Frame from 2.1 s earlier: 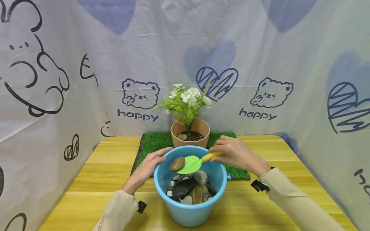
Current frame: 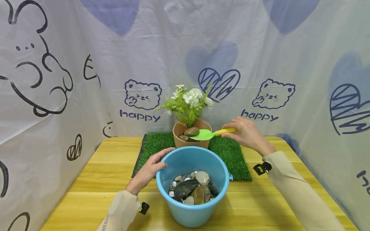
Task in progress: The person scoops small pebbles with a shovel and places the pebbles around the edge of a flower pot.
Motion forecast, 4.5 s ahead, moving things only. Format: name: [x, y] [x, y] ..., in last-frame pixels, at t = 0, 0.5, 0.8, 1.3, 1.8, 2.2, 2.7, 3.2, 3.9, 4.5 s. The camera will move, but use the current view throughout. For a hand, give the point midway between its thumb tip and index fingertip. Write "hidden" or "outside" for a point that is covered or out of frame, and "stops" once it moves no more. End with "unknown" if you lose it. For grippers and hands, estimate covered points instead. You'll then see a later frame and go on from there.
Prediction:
green shovel with yellow handle: [210, 134] [210, 133] [208, 134] [206, 133] [202, 134] [199, 131] [201, 132] [202, 133] [203, 134] [205, 133]
right hand: [219, 133] [217, 132] [214, 133] [211, 131] [206, 131] [204, 128] [206, 129] [208, 132] [210, 134] [214, 136]

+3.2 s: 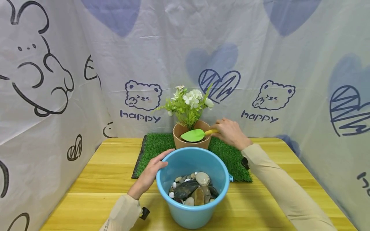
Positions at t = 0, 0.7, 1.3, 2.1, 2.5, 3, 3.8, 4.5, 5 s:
green shovel with yellow handle: [202, 134] [203, 135] [205, 134] [208, 136] [209, 140] [208, 145] [207, 151] [208, 160] [207, 159]
right hand: [208, 133] [210, 135] [214, 137] [215, 138] [217, 141] [218, 145] [218, 148] [216, 156] [215, 156]

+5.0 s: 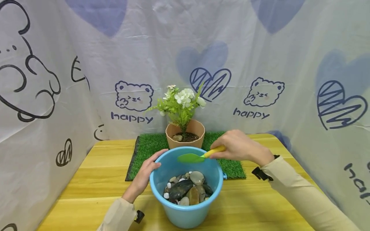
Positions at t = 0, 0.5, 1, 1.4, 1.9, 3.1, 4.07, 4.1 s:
green shovel with yellow handle: [201, 157] [204, 161] [207, 169] [207, 173] [205, 176] [202, 174] [193, 171] [193, 171]
pale gray flat pebble: [197, 178] [197, 178] [197, 178] [197, 178] [197, 178] [187, 174] [175, 177] [174, 177]
right hand: [208, 154] [210, 156] [212, 163] [211, 166] [210, 166] [210, 171] [201, 167] [201, 167]

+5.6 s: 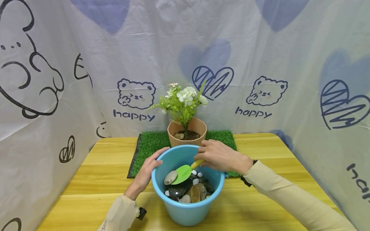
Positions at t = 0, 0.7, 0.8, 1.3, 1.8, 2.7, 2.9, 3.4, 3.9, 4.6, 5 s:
green shovel with yellow handle: [189, 169] [189, 169] [189, 169] [189, 168] [191, 164] [198, 160] [199, 158] [201, 156] [203, 153] [206, 146] [208, 139]
pale gray flat pebble: [171, 178] [170, 178] [170, 178] [169, 176] [169, 170] [176, 163] [178, 161] [179, 158] [180, 154] [185, 144] [189, 135]
right hand: [196, 162] [196, 161] [196, 161] [197, 160] [200, 157] [207, 154] [209, 153] [210, 152] [212, 150] [215, 144] [217, 139]

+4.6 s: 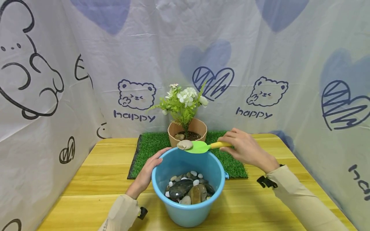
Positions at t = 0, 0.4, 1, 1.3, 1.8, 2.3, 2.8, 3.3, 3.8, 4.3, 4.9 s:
green shovel with yellow handle: [206, 147] [209, 140] [209, 134] [209, 133] [206, 132] [206, 130] [205, 127] [206, 127] [209, 129] [210, 131] [210, 134]
pale gray flat pebble: [185, 145] [189, 136] [192, 128] [193, 127] [193, 126] [195, 125] [196, 133] stops
right hand: [216, 145] [218, 139] [216, 135] [215, 134] [211, 135] [212, 135] [212, 131] [212, 130] [215, 132] [216, 135] [216, 140]

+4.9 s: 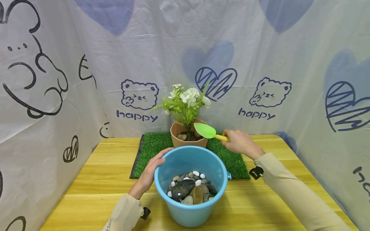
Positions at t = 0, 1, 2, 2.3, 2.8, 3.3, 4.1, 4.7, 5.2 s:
green shovel with yellow handle: [213, 135] [208, 137] [200, 149] [200, 148] [200, 154] [199, 156] [205, 162] [204, 164] [203, 167]
right hand: [218, 140] [214, 141] [207, 150] [207, 150] [207, 152] [207, 156] [209, 159] [210, 161] [207, 163]

